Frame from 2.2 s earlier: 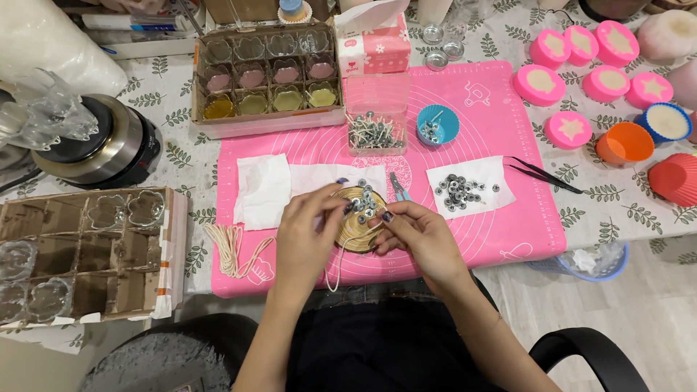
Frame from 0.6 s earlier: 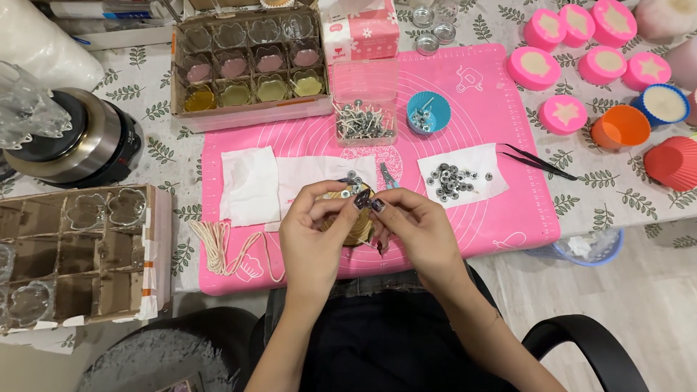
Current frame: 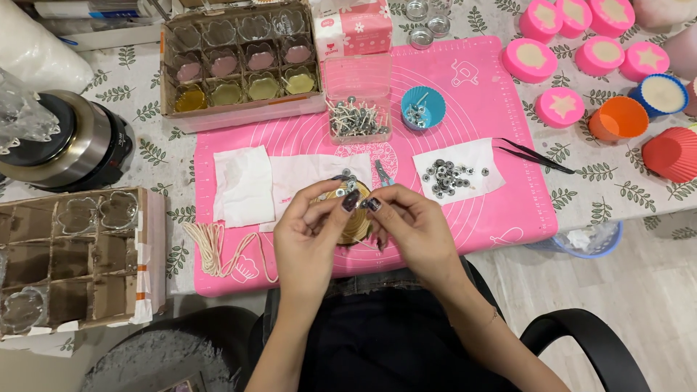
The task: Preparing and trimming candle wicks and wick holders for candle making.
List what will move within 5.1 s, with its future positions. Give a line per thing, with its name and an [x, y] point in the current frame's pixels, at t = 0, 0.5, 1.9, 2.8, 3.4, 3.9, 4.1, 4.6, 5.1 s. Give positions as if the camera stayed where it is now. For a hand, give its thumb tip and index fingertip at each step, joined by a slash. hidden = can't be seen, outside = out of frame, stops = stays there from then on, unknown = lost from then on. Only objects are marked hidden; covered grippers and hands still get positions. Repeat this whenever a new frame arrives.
white wick string: [262, 256] [325, 251] [327, 263] [329, 267] [334, 268] [330, 269] [330, 265] [332, 257] [319, 250]
small metal wick holder: hidden hidden [327, 203] [342, 197] [341, 195] [344, 190] [346, 188] [338, 196] [333, 197]
small metal wick holder: [363, 204] [473, 177] hidden [440, 216] stops
left hand: [346, 204]/[338, 184] [297, 200]/[285, 178] [314, 207]/[317, 186] [325, 203]/[327, 184] [327, 203]/[334, 186] [332, 202]/[335, 180] [333, 204]/[335, 178] [328, 203]/[326, 182] [323, 205]/[327, 180]
right hand: [376, 207]/[366, 206] [477, 182]/[480, 173] [380, 224]/[368, 216] [350, 211]/[354, 190] [352, 207]/[353, 184] [349, 208]/[352, 181] [353, 205]/[353, 182] [346, 204]/[345, 187] [338, 207]/[338, 190]

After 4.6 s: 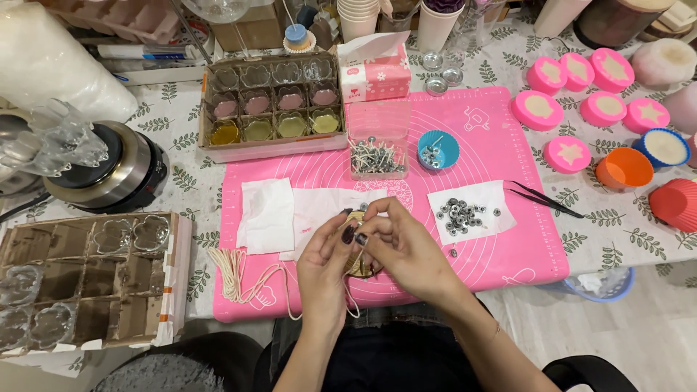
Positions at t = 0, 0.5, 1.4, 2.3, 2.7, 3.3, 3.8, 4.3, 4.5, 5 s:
light blue scissors: [402, 210] [402, 210] [402, 210] hidden hidden hidden [412, 229] [404, 228] [404, 235] [417, 225]
white wick string: [350, 289] [338, 281] [343, 273] [366, 261] [370, 262] [361, 266] [339, 263] [335, 262] [336, 264] [334, 254]
small metal wick holder: [357, 230] [353, 230] [354, 224] [374, 225] [370, 230] [368, 225] [347, 219] [339, 223] [337, 224] [323, 225]
left hand: [347, 236]/[345, 216] [343, 237]/[346, 214] [345, 233]/[347, 208] [362, 234]/[355, 205] [359, 236]/[355, 207] [355, 233]/[358, 217] [339, 230]/[339, 215] [331, 234]/[315, 214] [331, 236]/[316, 217] [323, 232]/[315, 217]
right hand: [365, 238]/[365, 221] [359, 241]/[359, 225] [364, 235]/[356, 234] [374, 235]/[378, 205] [377, 240]/[379, 214] [372, 245]/[372, 213] [422, 251]/[430, 238] [410, 246]/[430, 235] [413, 252]/[428, 241] [421, 244]/[436, 220]

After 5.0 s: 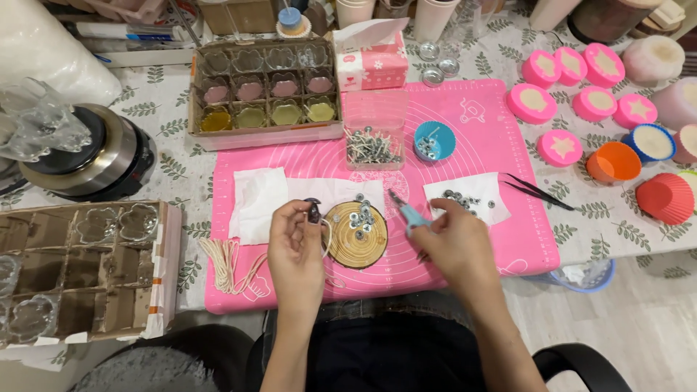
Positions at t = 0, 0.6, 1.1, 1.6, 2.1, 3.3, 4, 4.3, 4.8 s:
light blue scissors: [412, 216] [387, 236] [362, 250] [366, 249] [397, 256] [408, 221] [404, 209] stops
black tweezers: [538, 193] [538, 193] [538, 193] [538, 193] [538, 193] [538, 193] [538, 193] [538, 193] [523, 192]
white wick string: [327, 245] [334, 240] [339, 235] [340, 247] [342, 242] [266, 257] stops
small metal wick holder: [316, 215] [331, 213] [337, 213] [341, 215] [342, 208] hidden hidden hidden [333, 214]
left hand: [316, 222]/[308, 206] [326, 220]/[308, 203] [332, 218]/[313, 202] [342, 223]/[315, 200] [336, 209]/[320, 188] [335, 224]/[335, 200] [334, 230]/[332, 206] [328, 222]/[320, 197] [327, 222]/[336, 202]
right hand: [416, 234]/[430, 210] [395, 246]/[381, 234] [376, 245]/[343, 274] [376, 241]/[344, 274] [390, 262]/[359, 264] [398, 244]/[408, 247] [377, 244]/[364, 227] [448, 233]/[445, 217] [518, 201]/[520, 190]

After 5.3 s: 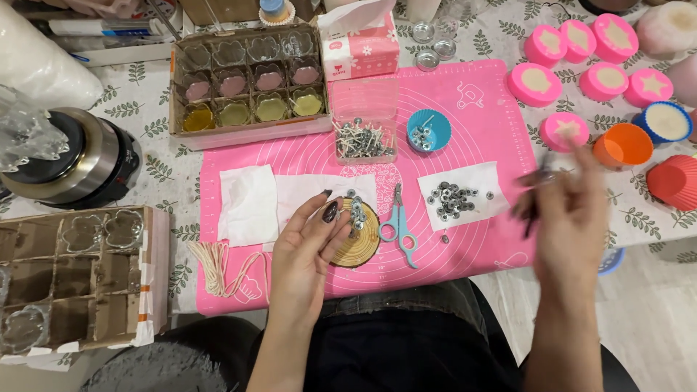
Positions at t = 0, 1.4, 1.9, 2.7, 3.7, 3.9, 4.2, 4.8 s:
black tweezers: [535, 200] [396, 242] [395, 245] [394, 249] [401, 237] [402, 239] [403, 237] [531, 223]
small metal wick holder: [337, 212] [344, 211] [343, 212] [342, 212] [347, 213] [351, 213] [351, 215] [379, 209]
left hand: [324, 218]/[326, 199] [326, 219]/[327, 193] [330, 220]/[330, 197] [326, 219]/[326, 196] [330, 221]/[333, 200] [338, 223]/[334, 200] [338, 223]/[332, 201] [365, 212]/[362, 193]
right hand: [543, 182]/[562, 142] [372, 235]/[375, 225] [371, 241]/[374, 230] [366, 240]/[367, 234] [376, 231]/[376, 223] [373, 232]/[375, 224] [379, 226]/[377, 226] [507, 203]/[503, 205]

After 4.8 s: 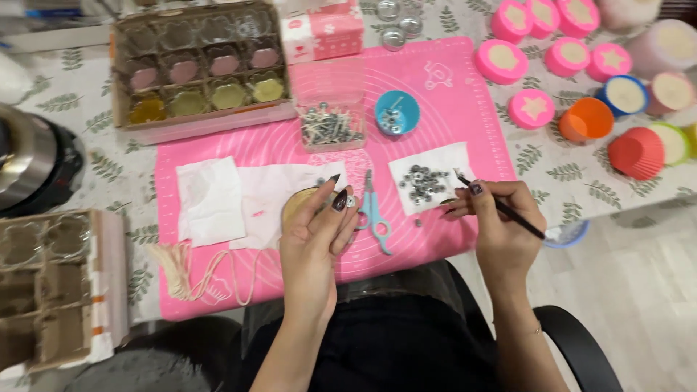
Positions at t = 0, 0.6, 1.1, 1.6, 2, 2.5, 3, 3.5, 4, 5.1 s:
black tweezers: [501, 207] [518, 207] [511, 207] [503, 204] [510, 200] [508, 206] [522, 202] [511, 191] [494, 185] [494, 185]
white wick string: [231, 267] [231, 267] [231, 267] [231, 267] [231, 267] [231, 267] [231, 267] [231, 267] hidden [315, 224]
small metal wick holder: [351, 200] [393, 186] [400, 188] [402, 191] [404, 191] [405, 190] [404, 188] [395, 192] hidden [291, 205]
left hand: [335, 205]/[333, 184] [380, 192]/[380, 171] [387, 190]/[385, 171] [387, 192]/[388, 173] [389, 193]/[391, 174] [390, 193]/[393, 175] [383, 190]/[389, 173] [378, 192]/[383, 174] [285, 194]/[276, 173] [275, 216]/[270, 194]
right hand: [478, 188]/[474, 189] [495, 197]/[492, 200] [490, 198]/[485, 202] [478, 196]/[473, 183] [489, 186]/[476, 180] [502, 181]/[478, 162] [543, 181]/[495, 174] [496, 186]/[509, 168] [397, 218]/[393, 204] [325, 221]/[323, 206]

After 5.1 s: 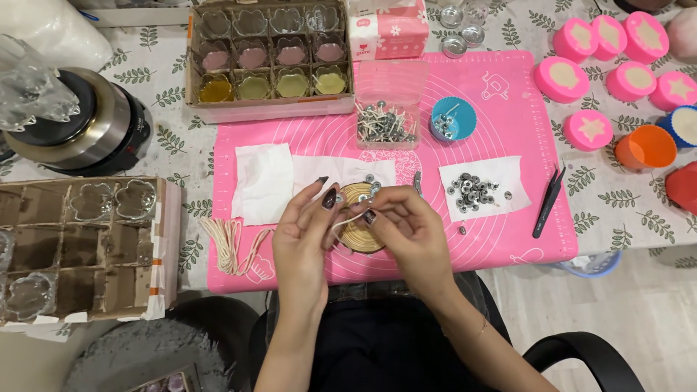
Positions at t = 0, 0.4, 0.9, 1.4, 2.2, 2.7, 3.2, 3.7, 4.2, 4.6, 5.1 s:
light blue scissors: [417, 182] [417, 182] [417, 182] [417, 182] [417, 182] [417, 182] [417, 182] [417, 182] [417, 182] [417, 182] [418, 217]
white wick string: [345, 221] [341, 235] [364, 235] [374, 241] [370, 236] [372, 240] [376, 232] [373, 231] [373, 233] [372, 225] [369, 223]
small metal wick holder: [340, 198] [350, 201] [357, 203] [363, 202] [376, 196] [376, 195] [374, 200] [368, 204] [369, 207] [358, 204] [351, 203]
left hand: [325, 207]/[320, 186] [334, 205]/[329, 189] [342, 205]/[336, 190] [353, 206]/[346, 190] [358, 212]/[348, 194] [362, 218]/[351, 196] [367, 216]/[356, 191] [362, 217]/[345, 190] [365, 220]/[345, 189] [353, 213]/[330, 182] [350, 213]/[327, 182]
right hand: [376, 219]/[375, 203] [368, 222]/[367, 204] [369, 216]/[385, 193] [375, 212]/[377, 195] [378, 214]/[390, 192] [378, 211]/[388, 190] [380, 210]/[385, 172] [382, 213]/[389, 169] [381, 210]/[389, 171] [402, 206]/[404, 178] [416, 233]/[431, 200]

